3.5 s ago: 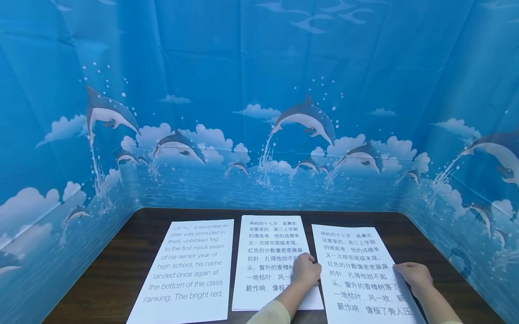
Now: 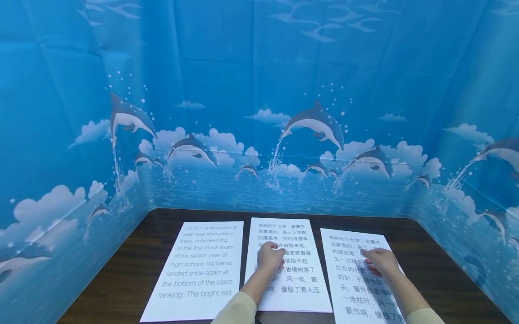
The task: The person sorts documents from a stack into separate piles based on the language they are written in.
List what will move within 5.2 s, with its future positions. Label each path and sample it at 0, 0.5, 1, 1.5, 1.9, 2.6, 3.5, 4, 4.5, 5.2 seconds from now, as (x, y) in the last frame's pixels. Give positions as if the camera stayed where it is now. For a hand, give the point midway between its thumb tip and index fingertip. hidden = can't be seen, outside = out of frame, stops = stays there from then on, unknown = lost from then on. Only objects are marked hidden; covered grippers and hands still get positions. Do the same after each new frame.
left hand: (275, 248) (265, 248) (255, 247) (247, 247) (242, 248) (239, 249) (238, 251) (238, 251) (239, 252) (242, 254)
right hand: (360, 255) (351, 254) (343, 253) (334, 252) (327, 253) (321, 256) (316, 255) (316, 256) (316, 257) (312, 258)

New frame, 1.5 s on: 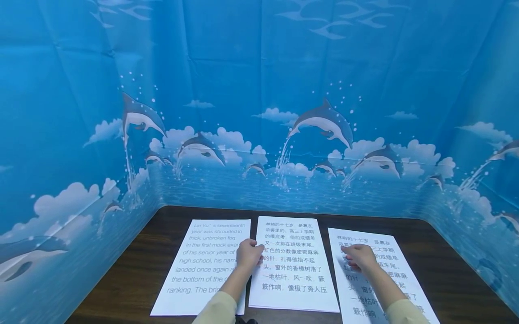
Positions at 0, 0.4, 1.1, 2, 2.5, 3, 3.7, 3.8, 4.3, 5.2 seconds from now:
right hand: (341, 252) (335, 253) (328, 255) (324, 254) (324, 255) (323, 257) stops

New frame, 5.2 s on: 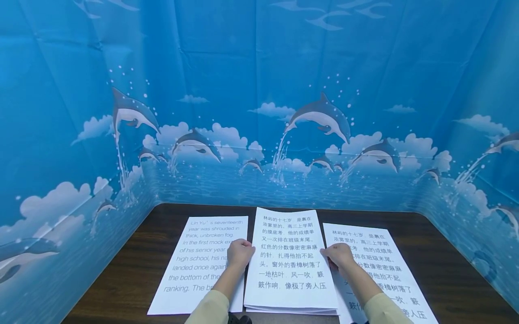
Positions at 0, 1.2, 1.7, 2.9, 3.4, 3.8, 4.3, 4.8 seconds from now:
white sheet with Chinese text: (288, 255) (288, 253) (288, 253) (295, 253) (302, 253) (307, 253) (314, 254) (324, 256)
left hand: (246, 248) (246, 248) (247, 248) (253, 245) (259, 244) (262, 244) (270, 245) (278, 246)
right hand: (318, 254) (319, 253) (319, 252) (327, 252) (334, 253) (338, 254) (347, 257) (357, 260)

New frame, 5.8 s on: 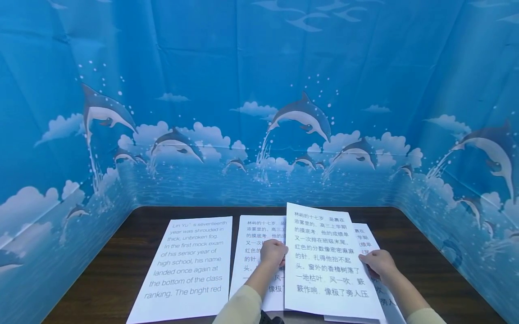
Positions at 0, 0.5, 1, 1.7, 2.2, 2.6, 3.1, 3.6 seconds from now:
white sheet with Chinese text: (326, 257) (334, 258) (340, 261) (348, 264) (352, 266) stops
left hand: (280, 249) (288, 251) (294, 253) (302, 256) (307, 257) stops
right hand: (358, 261) (366, 262) (372, 264) (381, 269) (386, 270) stops

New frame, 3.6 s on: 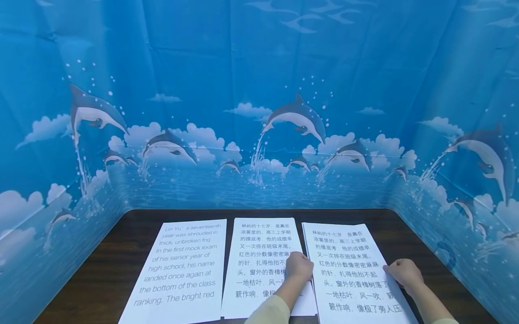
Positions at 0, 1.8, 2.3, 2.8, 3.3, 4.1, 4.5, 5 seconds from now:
left hand: (304, 263) (300, 255) (292, 252) (282, 249) (270, 247) (250, 244) (243, 243) (232, 243)

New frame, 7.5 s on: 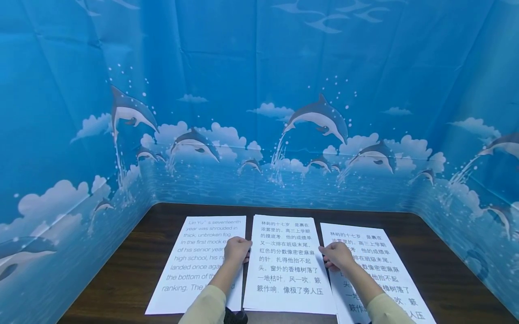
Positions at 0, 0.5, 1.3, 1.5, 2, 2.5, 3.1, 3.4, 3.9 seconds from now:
white sheet with Chinese text: (286, 259) (286, 259) (287, 257) (287, 257) (286, 255) (287, 257) (289, 255) (291, 253) (297, 253)

